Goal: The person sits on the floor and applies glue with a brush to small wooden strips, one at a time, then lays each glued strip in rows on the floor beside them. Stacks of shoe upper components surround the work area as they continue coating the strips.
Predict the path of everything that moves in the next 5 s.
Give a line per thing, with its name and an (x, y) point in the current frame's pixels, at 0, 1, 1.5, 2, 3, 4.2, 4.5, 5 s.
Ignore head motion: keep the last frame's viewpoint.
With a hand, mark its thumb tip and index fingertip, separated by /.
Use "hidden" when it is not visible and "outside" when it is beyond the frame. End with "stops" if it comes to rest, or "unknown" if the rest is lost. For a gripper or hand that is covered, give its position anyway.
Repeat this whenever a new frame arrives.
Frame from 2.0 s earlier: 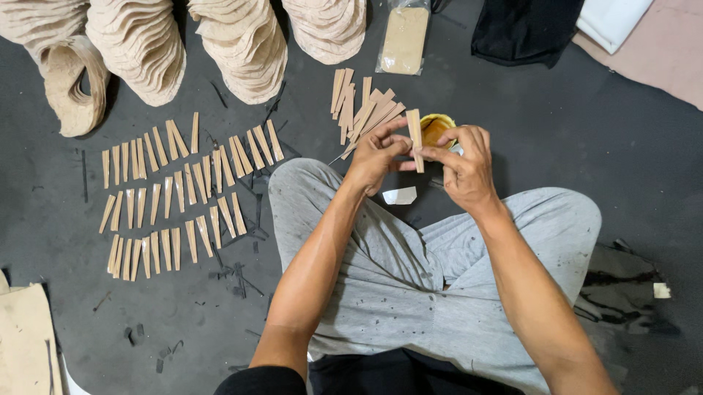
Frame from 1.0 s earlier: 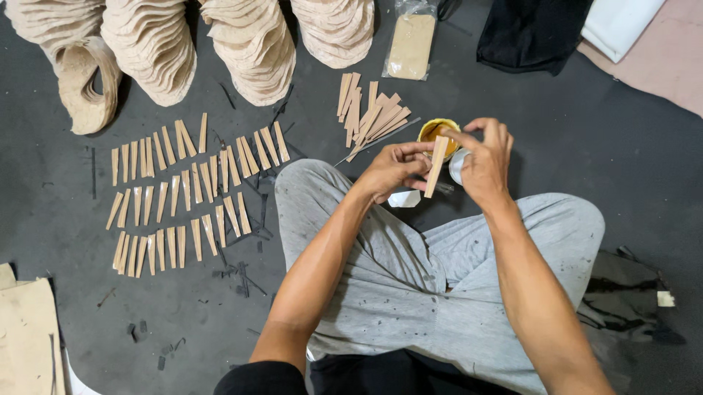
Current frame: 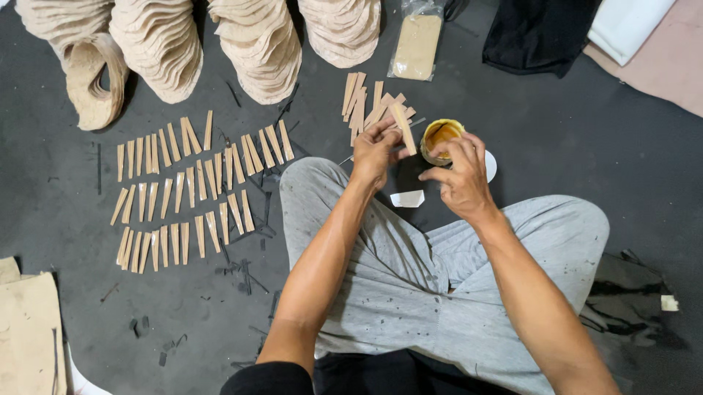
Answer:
tapered wooden strip: (403, 129) (253, 194) (261, 203) stops
tapered wooden strip: hidden hidden hidden hidden hidden (407, 111) (413, 150) (420, 149)
left hand: (398, 132)/(398, 119) (249, 197)/(246, 192) (255, 206)/(253, 200) (249, 204)/(250, 198) (271, 157)/(273, 139) (410, 110)/(393, 91) (409, 150)/(408, 142) (413, 152)/(415, 142)
right hand: (446, 178)/(425, 174) (472, 157)/(454, 129) (471, 157)/(452, 129) (472, 153)/(453, 126) (472, 154)/(455, 124) (466, 159)/(450, 133) (463, 164)/(442, 145) (464, 157)/(452, 147)

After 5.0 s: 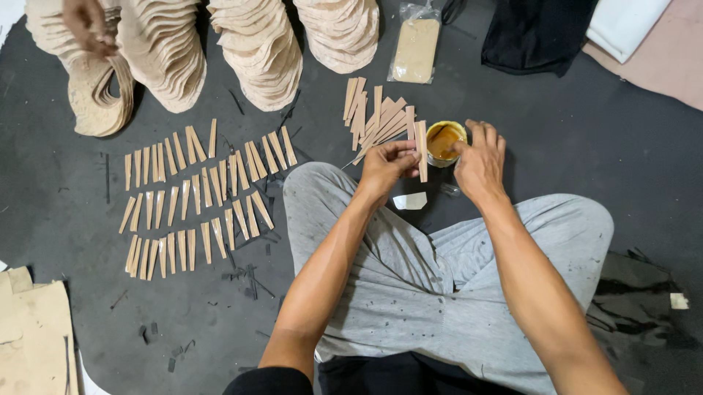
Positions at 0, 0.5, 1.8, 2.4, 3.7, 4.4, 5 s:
tapered wooden strip: (422, 151) (434, 158) (419, 140) (422, 146) (439, 159) (429, 149) (430, 153)
left hand: (415, 155)/(416, 145) (428, 165)/(431, 143) (412, 145)/(410, 131) (416, 150)/(416, 134) (430, 165)/(435, 140) (421, 151)/(422, 134) (421, 155)/(423, 137)
right hand: (465, 158)/(453, 149) (470, 163)/(452, 134) (468, 158)/(448, 142) (462, 161)/(447, 151) (467, 167)/(441, 152) (463, 171)/(435, 162) (462, 168)/(433, 151)

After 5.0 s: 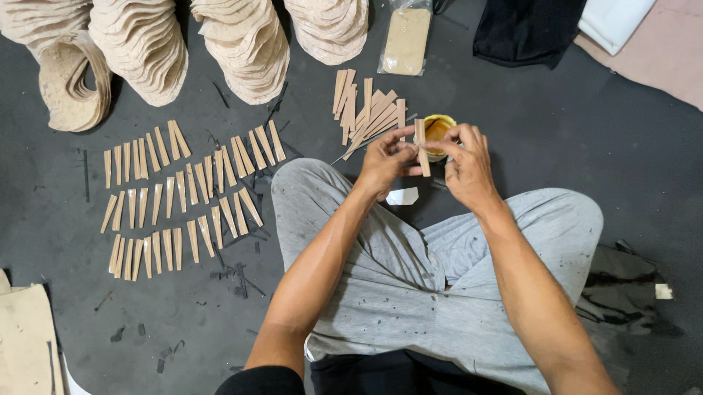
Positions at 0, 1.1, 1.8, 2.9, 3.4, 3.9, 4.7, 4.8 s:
tapered wooden strip: (422, 147) (433, 168) (225, 150) (261, 203) stops
tapered wooden strip: (401, 114) (401, 114) (401, 114) (401, 114) (401, 107) (426, 92) (426, 146) (430, 149)
left hand: (413, 149)/(414, 130) (427, 161)/(438, 141) (225, 159)/(212, 151) (272, 153)/(273, 129) (414, 114)/(402, 107) (422, 95)/(420, 92) (420, 156)/(423, 132) (425, 159)/(427, 134)
right hand: (455, 163)/(425, 145) (469, 157)/(438, 136) (475, 146)/(475, 107) (472, 146)/(475, 105) (471, 149)/(466, 112) (455, 158)/(438, 135) (468, 158)/(450, 129) (464, 160)/(445, 126)

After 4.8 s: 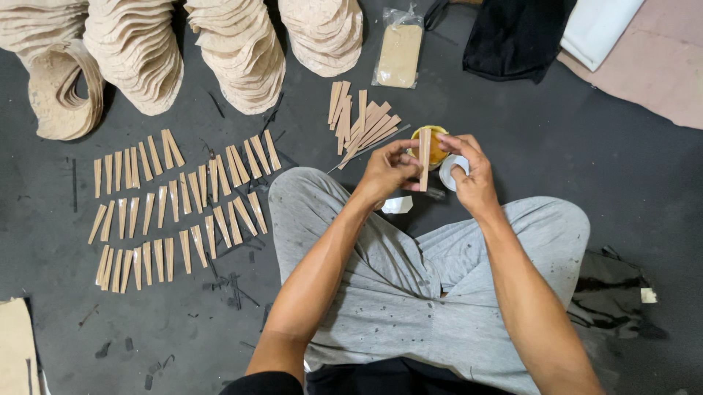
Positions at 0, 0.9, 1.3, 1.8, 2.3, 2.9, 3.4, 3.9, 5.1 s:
tapered wooden strip: (424, 159) (430, 165) (421, 153) (416, 151) (405, 142) (433, 170) (354, 110) (264, 191) (263, 198)
left hand: (420, 169)/(421, 145) (423, 172)/(427, 145) (411, 158)/(416, 138) (409, 158)/(411, 138) (402, 148)/(399, 131) (423, 168)/(434, 151) (352, 120)/(346, 99) (264, 189)/(261, 187) (270, 203)/(270, 205)
right hand: (457, 170)/(439, 137) (456, 168)/(431, 140) (450, 171)/(422, 160) (438, 171)/(419, 169) (441, 175)/(420, 172) (467, 165)/(445, 138) (463, 162)/(442, 131) (469, 161)/(455, 129) (464, 161)/(454, 130)

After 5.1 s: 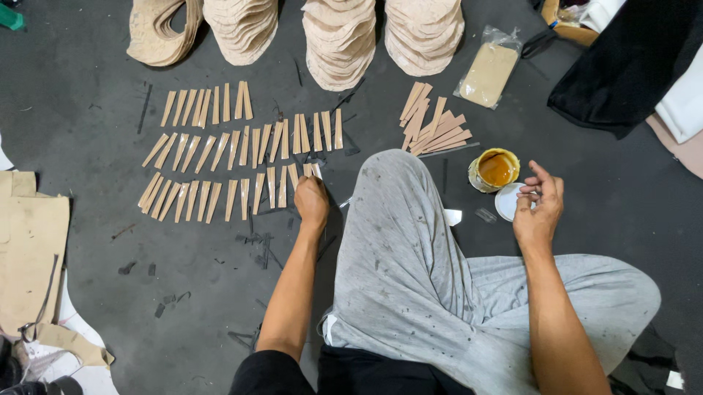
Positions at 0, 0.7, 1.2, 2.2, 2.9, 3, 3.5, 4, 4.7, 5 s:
tapered wooden strip: (438, 112) (438, 112) (441, 111) (491, 145) (492, 151) (493, 154) (506, 176) (505, 180) (501, 165) (497, 161)
left hand: (320, 182)/(319, 184) (401, 109)/(399, 106) (445, 125)/(433, 119) (493, 145)/(495, 132) (485, 155)/(489, 143) (486, 160)/(492, 145) (498, 177)/(510, 159) (499, 178)/(511, 160) (494, 159)/(501, 152) (490, 158)/(496, 150)
right hand: (528, 197)/(529, 164) (517, 196)/(522, 163) (513, 196)/(516, 162) (511, 197)/(509, 166) (514, 194)/(506, 180) (517, 197)/(508, 192) (533, 191)/(531, 151) (534, 192)/(527, 151) (530, 193)/(512, 169) (526, 190)/(505, 175)

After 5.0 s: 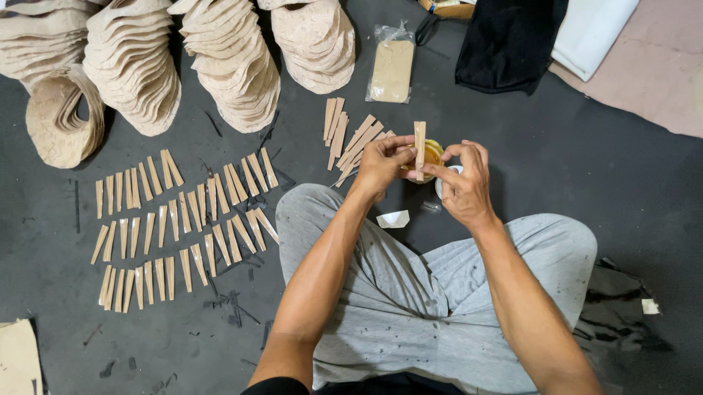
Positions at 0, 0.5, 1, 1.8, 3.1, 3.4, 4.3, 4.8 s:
tapered wooden strip: (420, 150) (414, 151) (434, 162) (267, 218) hidden hidden hidden hidden
tapered wooden strip: (328, 118) (328, 118) (328, 118) (328, 118) (331, 111) (330, 109) (329, 110) (317, 109)
left hand: (411, 149)/(416, 140) (408, 149)/(413, 137) (425, 157)/(435, 146) (274, 218)/(271, 213) (350, 139)/(338, 125) (340, 129)/(328, 126) (336, 126)/(334, 127) (319, 108)/(318, 100)
right hand: (448, 173)/(422, 166) (451, 175)/(421, 168) (469, 166)/(455, 138) (459, 170)/(449, 133) (446, 167)/(434, 136) stops

